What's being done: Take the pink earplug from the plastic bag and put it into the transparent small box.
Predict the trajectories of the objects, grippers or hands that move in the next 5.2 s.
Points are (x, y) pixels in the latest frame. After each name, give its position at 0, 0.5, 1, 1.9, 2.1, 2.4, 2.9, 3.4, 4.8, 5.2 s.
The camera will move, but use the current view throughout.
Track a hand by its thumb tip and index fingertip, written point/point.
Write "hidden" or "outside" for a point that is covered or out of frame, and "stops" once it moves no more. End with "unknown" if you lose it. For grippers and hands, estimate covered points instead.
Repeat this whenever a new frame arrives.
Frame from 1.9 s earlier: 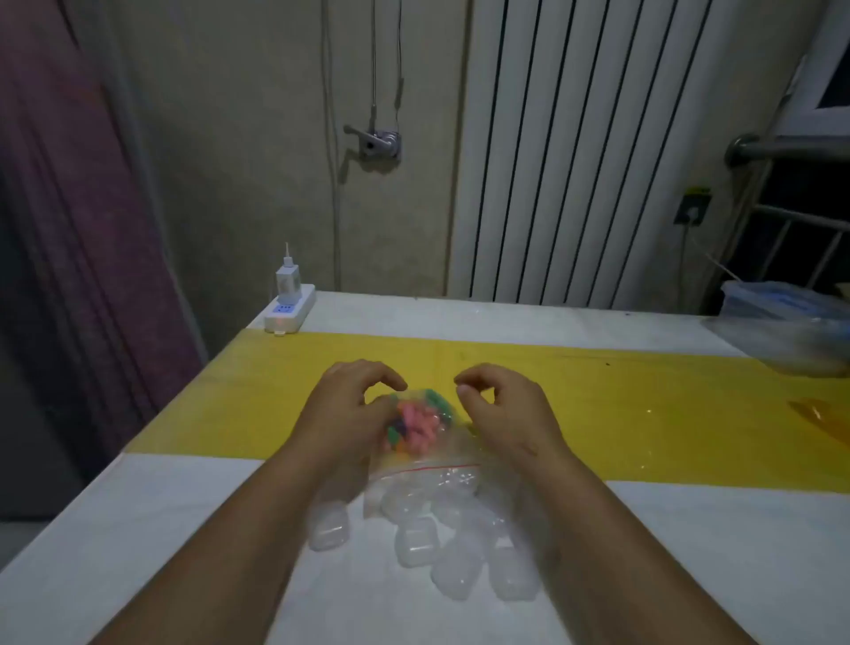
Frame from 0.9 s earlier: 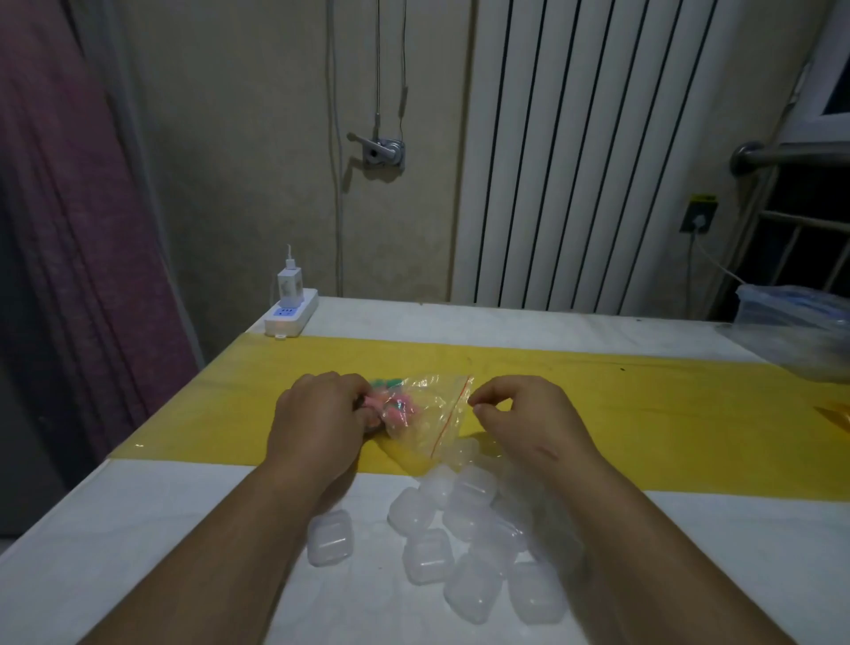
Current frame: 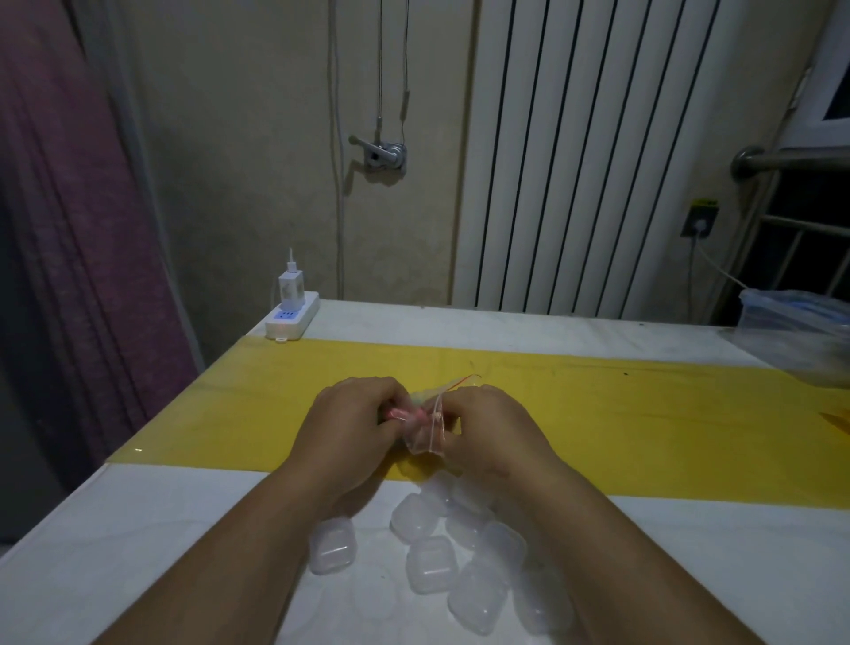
clear zip bag of earplugs: (422, 416) (418, 424) (424, 424) (399, 396) (404, 406) (435, 434) stops
small transparent box: (413, 517) (413, 517) (413, 517) (413, 517) (413, 517) (413, 517) (413, 517) (413, 517) (426, 509) (426, 504)
pair of pink earplugs: hidden (430, 423) (445, 428) (461, 393) (466, 394) (453, 394) (444, 397) (437, 404) (466, 412) (477, 415)
left hand: (410, 415)/(412, 417) (394, 419)/(402, 415) (396, 424)/(399, 417) (358, 390)/(363, 391) (374, 409)/(378, 394) (432, 395)/(440, 384) (437, 410)/(417, 381) (440, 411)/(408, 368) (446, 504)/(446, 477) (419, 480)/(445, 471)
right hand: (405, 432)/(414, 422) (433, 422)/(429, 421) (442, 436)/(445, 426) (461, 392)/(459, 400) (467, 397)/(466, 402) (447, 401)/(450, 396) (449, 393)/(460, 393) (436, 393)/(444, 396) (472, 404)/(457, 400) (477, 394)/(472, 398)

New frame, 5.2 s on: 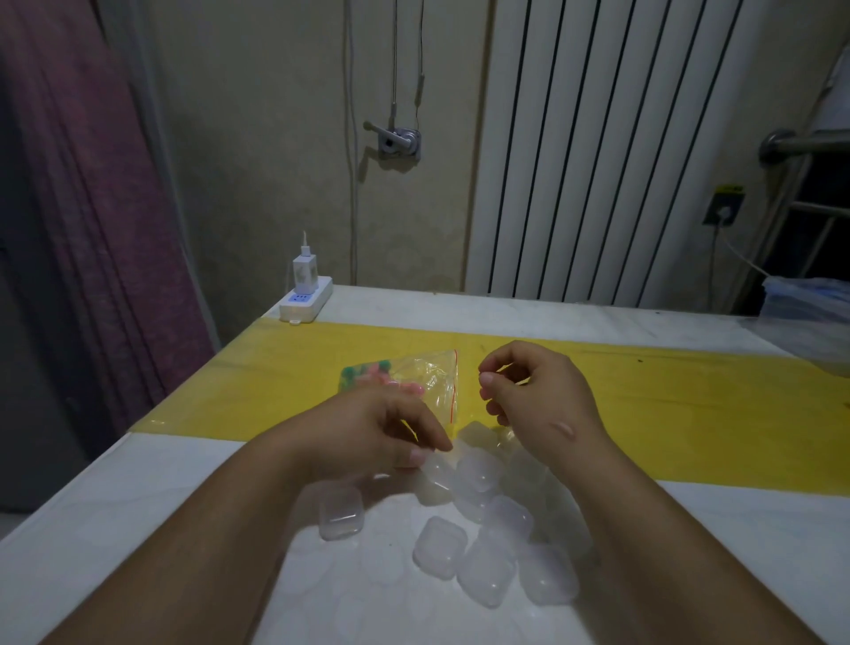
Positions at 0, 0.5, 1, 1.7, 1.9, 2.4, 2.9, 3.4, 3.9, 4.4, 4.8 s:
small transparent box: (433, 476) (424, 398) (435, 391) (445, 400) (434, 377) (434, 376) (441, 376) (420, 379) (415, 377) (419, 381) (438, 380)
pair of pink earplugs: (485, 391) (472, 397) (459, 403) (462, 403) (463, 404) (451, 402) (455, 394) (460, 386) (437, 376) (443, 381) (446, 382)
left hand: (426, 453)/(452, 444) (415, 410)/(422, 383) (447, 404)/(434, 375) (437, 416)/(439, 389) (432, 393)/(435, 369) (444, 386)/(435, 368) (441, 367)/(431, 369) (432, 400)/(434, 363) (443, 398)/(437, 361) (444, 406)/(440, 366) (401, 360)/(427, 361)
right hand: (486, 371)/(480, 374) (467, 398)/(469, 399) (458, 384)/(439, 384) (468, 373)/(461, 375) (466, 385)/(450, 395) (445, 381)/(439, 403) (446, 384)/(445, 410) (461, 382)/(462, 378) (445, 371)/(444, 369) (442, 370)/(455, 368) (446, 372)/(460, 372)

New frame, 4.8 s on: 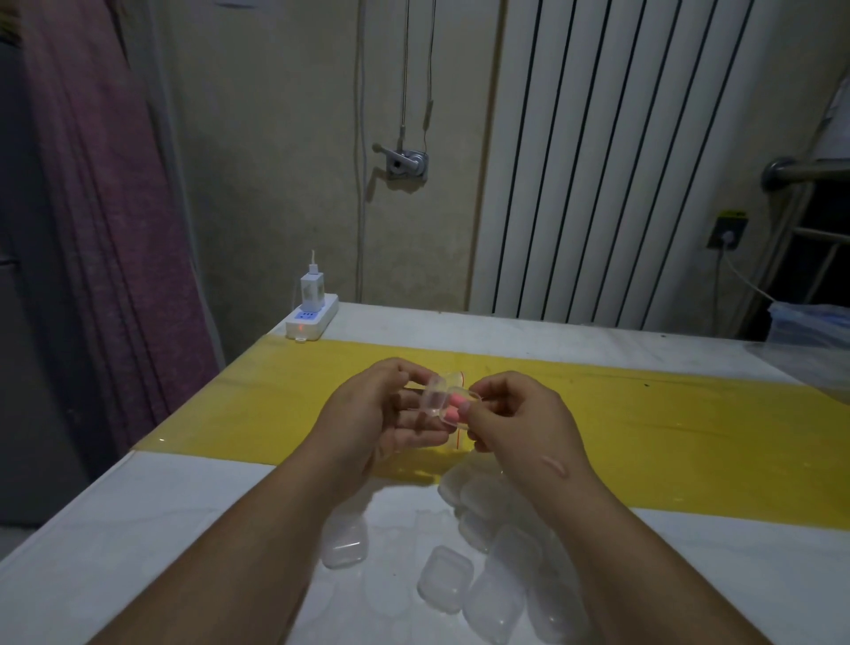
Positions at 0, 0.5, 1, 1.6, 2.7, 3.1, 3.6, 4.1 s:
clear zip bag of earplugs: (450, 432) (450, 432) (450, 432) (450, 432) (399, 408) (402, 409) (444, 416) (444, 416)
small transparent box: (445, 404) (456, 404) (408, 449) (408, 485) stops
pair of pink earplugs: (453, 407) (453, 404) (411, 453) (408, 486) stops
pair of pink earplugs: hidden hidden hidden hidden hidden (423, 400) (469, 397) (470, 404)
left hand: (409, 384)/(434, 384) (442, 409)/(443, 377) (409, 441)/(414, 428) (382, 382)/(393, 368) (386, 405)/(392, 400) (384, 403)/(390, 397) (427, 386)/(438, 377) (451, 406)/(439, 395)
right hand: (453, 396)/(467, 397) (462, 387)/(459, 396) (488, 385)/(475, 387) (491, 402)/(474, 397) (424, 411)/(415, 413) (431, 395)/(427, 398) (462, 398)/(487, 389) (468, 405)/(482, 396)

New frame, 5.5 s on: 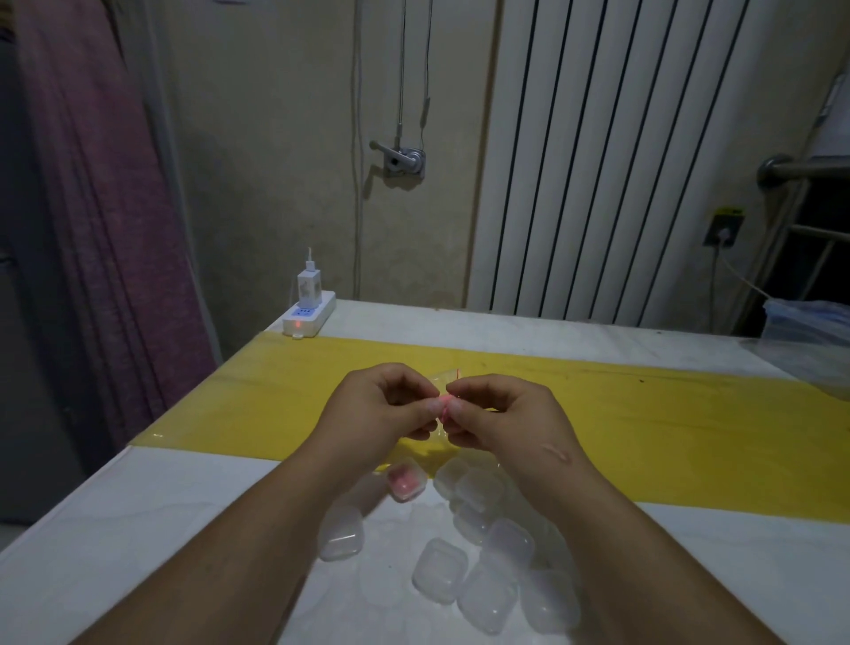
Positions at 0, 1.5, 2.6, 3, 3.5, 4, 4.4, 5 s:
small transparent box: (452, 479) (431, 391) (439, 389) (423, 398) (419, 398) (425, 397) (445, 390) (446, 446)
pair of pink earplugs: (445, 407) (456, 420) (464, 428) (462, 403) (437, 399) (443, 401) (445, 392) (446, 449)
left hand: (446, 403)/(437, 401) (435, 404)/(427, 377) (413, 371)/(441, 346) (434, 414)/(441, 374) (445, 418)/(439, 380) (443, 415)/(440, 371) (446, 399)/(443, 370) (362, 385)/(386, 358)
right hand: (446, 407)/(445, 393) (459, 402)/(446, 416) (459, 403)/(450, 417) (468, 396)/(458, 396) (440, 392)/(442, 392) (444, 387)/(463, 377) (474, 376)/(455, 377) (441, 437)/(441, 414)

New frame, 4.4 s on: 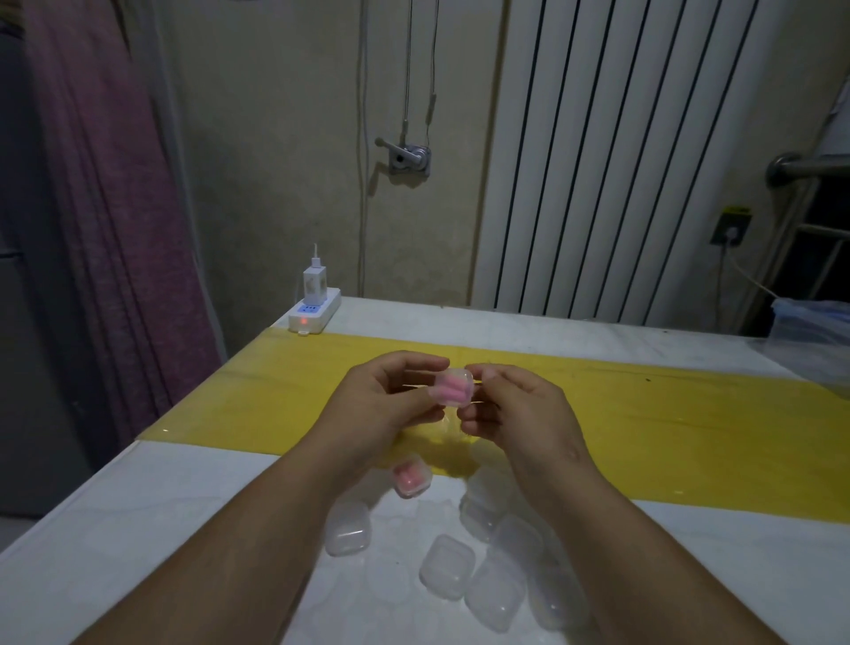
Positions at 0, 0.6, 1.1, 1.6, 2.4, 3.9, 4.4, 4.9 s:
clear zip bag of earplugs: (448, 419) (448, 419) (448, 419) (401, 400) (392, 400) (398, 396) (440, 419) (440, 419)
small transparent box: (453, 387) (453, 443) (445, 473) stops
pair of pink earplugs: (453, 388) (453, 446) (446, 474) stops
pair of pink earplugs: hidden hidden hidden hidden hidden (440, 391) (468, 385) (445, 395)
left hand: (454, 396)/(451, 366) (369, 381)/(393, 354) (372, 400)/(389, 366) (371, 418)/(388, 393) (389, 407)/(378, 402) (372, 386)/(367, 397) (434, 376)/(448, 358) (437, 387)/(434, 377)
right hand: (482, 373)/(463, 374) (449, 434)/(448, 411) (469, 410)/(459, 406) (431, 405)/(445, 411) (426, 404)/(422, 417) (443, 391)/(441, 399) (465, 384)/(466, 401) (450, 404)/(454, 397)

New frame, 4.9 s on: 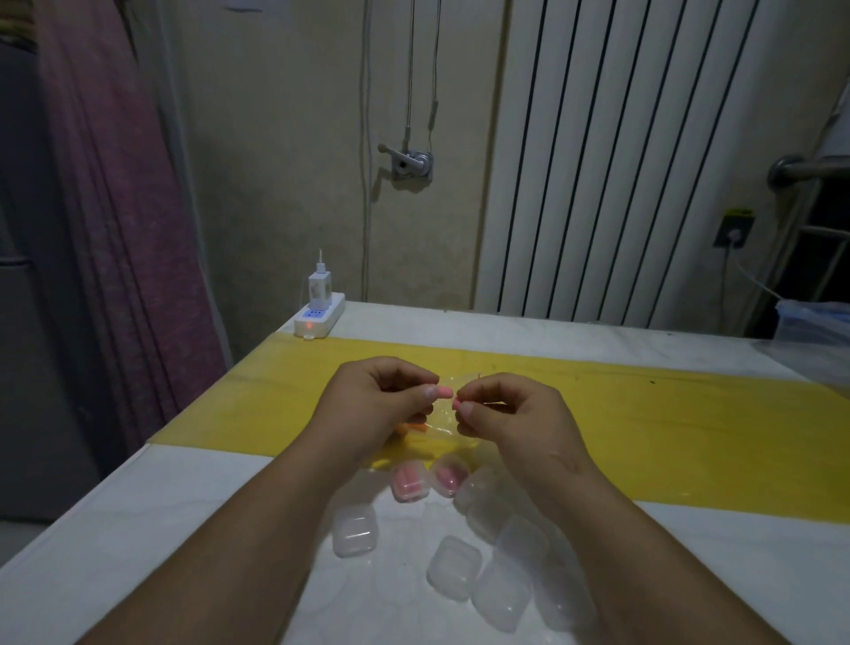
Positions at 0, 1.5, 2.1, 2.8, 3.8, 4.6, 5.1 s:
small transparent box: (355, 531) (439, 404) (444, 392) (456, 401) (447, 399) (427, 397) (427, 395)
pair of pink earplugs: (450, 398) (477, 411) (457, 432) hidden hidden (463, 388) (446, 394)
left hand: (441, 390)/(439, 380) (442, 435)/(448, 397) (446, 407)/(443, 381) (464, 401)/(474, 384) (432, 380)/(426, 380) (446, 423)/(450, 379) (454, 420)/(450, 379)
right hand: (455, 406)/(459, 399) (481, 414)/(478, 413) (449, 405)/(447, 428) (460, 414)/(461, 438) (461, 421)/(469, 445) (466, 385)/(464, 380) (448, 393)/(448, 387)

